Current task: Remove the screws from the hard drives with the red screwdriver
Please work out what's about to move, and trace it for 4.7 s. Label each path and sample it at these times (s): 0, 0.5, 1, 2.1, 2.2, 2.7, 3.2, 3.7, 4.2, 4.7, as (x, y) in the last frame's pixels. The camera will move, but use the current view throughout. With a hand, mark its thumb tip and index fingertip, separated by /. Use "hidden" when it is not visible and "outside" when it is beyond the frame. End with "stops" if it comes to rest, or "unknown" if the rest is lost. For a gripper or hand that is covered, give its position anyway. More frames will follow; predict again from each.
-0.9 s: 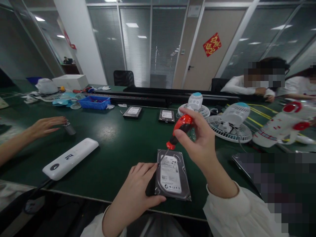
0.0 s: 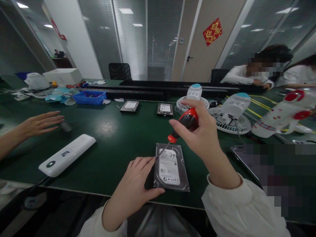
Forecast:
right hand: (171, 122)/(178, 104) (180, 124)/(179, 104) (180, 122)/(179, 108) (180, 125)/(181, 111) (178, 124)/(183, 115) (187, 125)/(184, 116) (183, 123)/(189, 113) (178, 125)/(180, 108) (174, 127)/(186, 95) (183, 122)/(180, 105)

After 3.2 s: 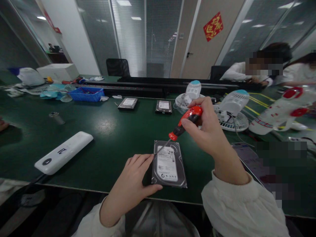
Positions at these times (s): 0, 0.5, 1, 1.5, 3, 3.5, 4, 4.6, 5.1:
red and black screwdriver: (179, 129) (178, 129) (176, 130) (172, 128) (178, 129) (176, 129) (175, 127) (178, 127) (178, 128)
right hand: (182, 120)/(187, 109) (176, 122)/(178, 104) (172, 124)/(185, 90) (182, 118)/(179, 101) (180, 121)/(182, 96) (178, 121)/(186, 110) (178, 121)/(182, 94) (178, 120)/(182, 93) (179, 117)/(180, 94)

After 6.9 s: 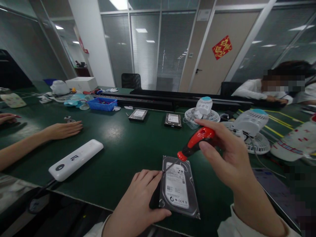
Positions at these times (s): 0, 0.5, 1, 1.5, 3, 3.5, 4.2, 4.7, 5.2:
right hand: (196, 140)/(193, 124) (195, 140)/(192, 127) (198, 141)/(193, 125) (199, 140)/(193, 125) (194, 141)/(194, 124) (190, 142)/(192, 122) (198, 138)/(194, 126) (196, 139)/(202, 131) (197, 141)/(194, 125)

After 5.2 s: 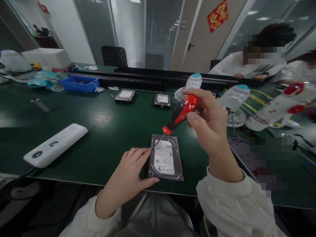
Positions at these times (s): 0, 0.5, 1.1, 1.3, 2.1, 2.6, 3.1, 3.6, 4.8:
right hand: (184, 113)/(182, 95) (185, 109)/(183, 98) (189, 112)/(181, 92) (182, 112)/(181, 94) (183, 116)/(186, 100) (187, 111)/(182, 97) (188, 116)/(182, 92) (184, 112)/(182, 95) (178, 113)/(183, 99)

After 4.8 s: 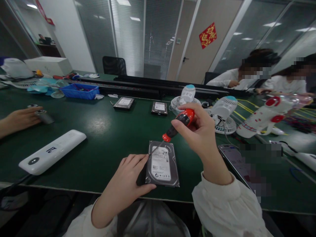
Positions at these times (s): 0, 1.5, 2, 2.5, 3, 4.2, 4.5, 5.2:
right hand: (173, 121)/(177, 110) (182, 123)/(186, 111) (179, 120)/(179, 109) (178, 124)/(181, 98) (177, 122)/(177, 106) (175, 117)/(176, 111) (179, 119)/(176, 107) (174, 123)/(177, 110)

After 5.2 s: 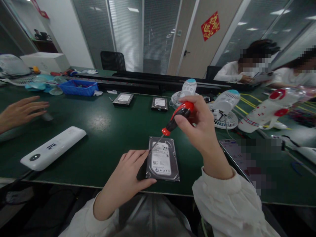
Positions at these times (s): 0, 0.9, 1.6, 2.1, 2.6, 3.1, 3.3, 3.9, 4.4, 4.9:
red and black screwdriver: (173, 123) (175, 126) (174, 126) (175, 126) (175, 126) (179, 126) (201, 120) (198, 164) (199, 169) (200, 169)
left hand: (153, 178)/(152, 153) (153, 178)/(151, 152) (152, 178)/(151, 152) (153, 177)/(151, 152) (153, 177)/(151, 153) (153, 177)/(150, 153) (153, 177)/(151, 153) (152, 173)/(149, 151) (150, 149)/(150, 151) (149, 148)/(149, 151)
right hand: (174, 117)/(177, 104) (173, 116)/(182, 100) (177, 115)/(178, 98) (179, 115)/(177, 99) (178, 118)/(180, 101) (184, 117)/(188, 110) (205, 110)/(212, 108) (197, 167)/(199, 164) (193, 173)/(195, 165) (194, 173)/(195, 164)

